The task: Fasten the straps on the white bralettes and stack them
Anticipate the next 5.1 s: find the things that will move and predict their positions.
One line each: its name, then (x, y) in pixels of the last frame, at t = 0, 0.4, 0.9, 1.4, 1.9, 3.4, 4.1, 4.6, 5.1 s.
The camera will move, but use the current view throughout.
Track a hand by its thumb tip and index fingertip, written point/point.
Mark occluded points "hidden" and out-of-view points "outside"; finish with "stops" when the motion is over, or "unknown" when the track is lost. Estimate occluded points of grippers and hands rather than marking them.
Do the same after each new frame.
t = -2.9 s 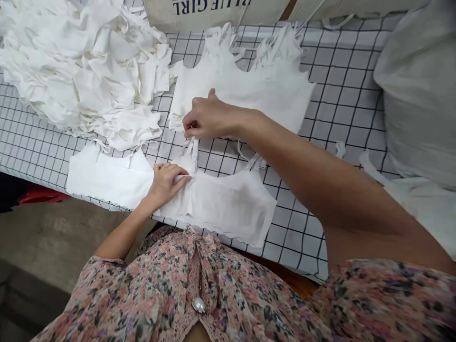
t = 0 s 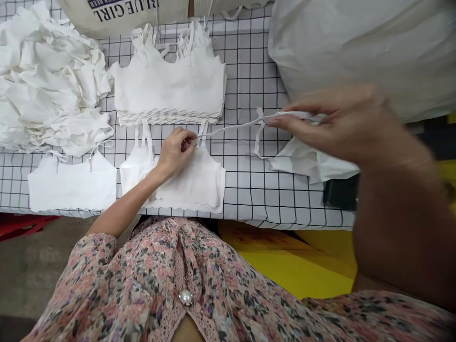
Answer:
left hand: (196, 144)/(198, 144) (204, 143)/(211, 145) (209, 148)/(212, 151) (200, 174)/(201, 173) (188, 168)/(186, 162) (196, 172)/(194, 175) stops
right hand: (268, 119)/(267, 126) (212, 159)/(201, 143) (202, 155)/(208, 161) (202, 172)/(192, 164) (204, 154)/(204, 157) (195, 171)/(196, 174) (196, 172)/(197, 174) (198, 170)/(201, 176) (196, 169)/(198, 171)

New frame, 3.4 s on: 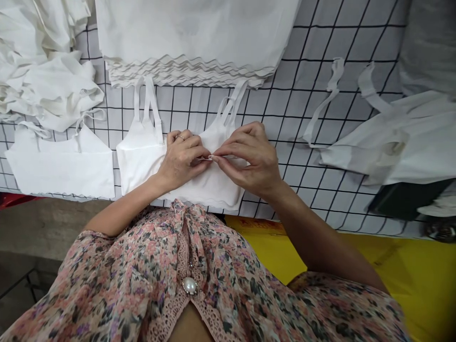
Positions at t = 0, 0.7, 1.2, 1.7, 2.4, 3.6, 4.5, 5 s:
left hand: (210, 156)/(206, 159) (209, 156)/(207, 160) (209, 157)/(207, 160) (210, 156)/(206, 159) (210, 155)/(208, 158) (209, 155)/(208, 158) (210, 157)/(208, 158) (208, 157)/(204, 150)
right hand: (210, 157)/(210, 161) (211, 159)/(211, 161) (213, 156)/(217, 164) (211, 155)/(213, 157) (213, 155)/(214, 158) (214, 155)/(215, 160) (213, 156)/(224, 165) (221, 95)/(232, 92)

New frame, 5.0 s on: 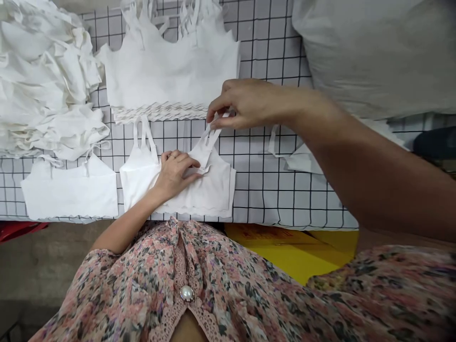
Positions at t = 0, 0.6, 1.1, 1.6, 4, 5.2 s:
white bralette with scalloped hem: hidden hidden hidden hidden outside (217, 101)
left hand: (200, 173)/(196, 168) (139, 194)/(137, 187) (129, 203)/(131, 204) (126, 202)/(127, 200) (203, 162)/(207, 146) outside/(50, 94)
right hand: (203, 125)/(211, 123) (224, 200)/(227, 193) (226, 202)/(225, 202) (224, 205)/(224, 204) unknown

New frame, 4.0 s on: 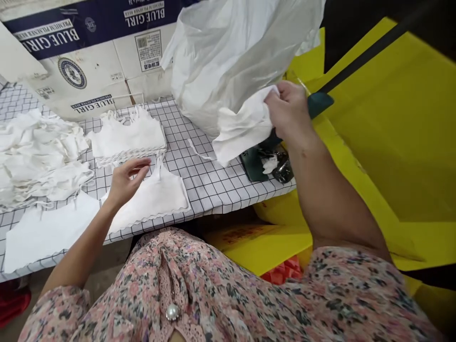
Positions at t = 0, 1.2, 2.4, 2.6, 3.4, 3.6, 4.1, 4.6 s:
white bralette with scalloped hem: (244, 123) (144, 142) (115, 141) (119, 140) (142, 141) (139, 135) (143, 143) (113, 162)
left hand: (153, 167)/(155, 162) (78, 134)/(86, 142) (109, 98)/(107, 97) (111, 110)/(90, 98) (102, 108)/(100, 103) (97, 103)/(100, 102) (99, 115)/(102, 120) unknown
right hand: (255, 91)/(262, 105) (171, 104)/(173, 112) (121, 129)/(122, 118) (107, 106)/(114, 117) (123, 98)/(122, 90) (130, 98)/(145, 103) (132, 94)/(149, 106) (122, 143)/(119, 135)

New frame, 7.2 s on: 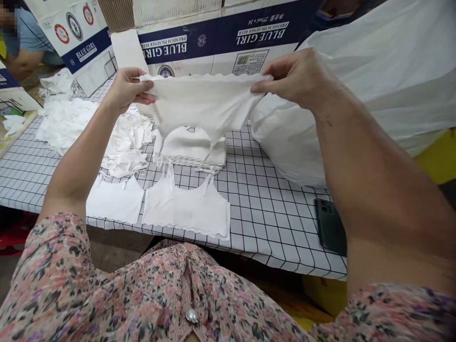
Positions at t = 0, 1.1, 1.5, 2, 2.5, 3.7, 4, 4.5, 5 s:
white bralette with scalloped hem: (202, 103) (195, 204) (193, 210) (190, 210) (194, 214) (186, 209) (190, 213) stops
left hand: (162, 80)/(149, 80) (149, 212)/(156, 212) (147, 216)/(154, 216) (178, 215)/(174, 191) (182, 214)/(172, 190) (176, 169)/(179, 179) (183, 181)/(187, 192) (182, 173)/(185, 181) (180, 185)/(181, 190)
right hand: (243, 93)/(259, 83) (241, 226)/(237, 226) (237, 236)/(231, 235) (199, 238)/(203, 209) (184, 167)/(182, 171) (191, 193)/(188, 192) (181, 199)/(179, 191) (177, 179)/(184, 186) (177, 186)/(176, 185)

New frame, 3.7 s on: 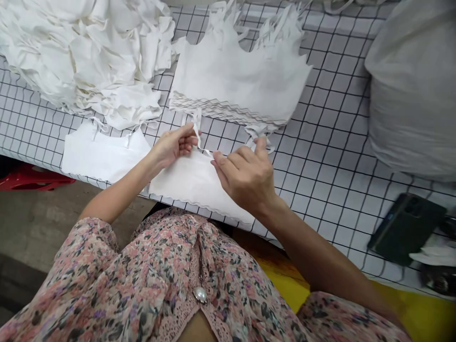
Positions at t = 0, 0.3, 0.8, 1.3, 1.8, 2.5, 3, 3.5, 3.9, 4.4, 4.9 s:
white bralette with scalloped hem: (202, 181) (208, 187) (207, 188) (209, 188) (212, 191) stops
left hand: (198, 122)/(198, 138) (207, 145)/(209, 160) (209, 132)/(210, 144) (201, 150)/(200, 157) (188, 168)/(184, 162) (191, 168)/(186, 169) (191, 168)/(186, 169) (189, 168)/(185, 169) stops
right hand: (215, 162)/(208, 158) (199, 169)/(196, 156) (201, 144)/(206, 152) (196, 150)/(194, 147) (200, 158)/(196, 161) (193, 160)/(194, 166) (189, 164)/(189, 169) (188, 166)/(190, 169) (189, 168)/(190, 172) stops

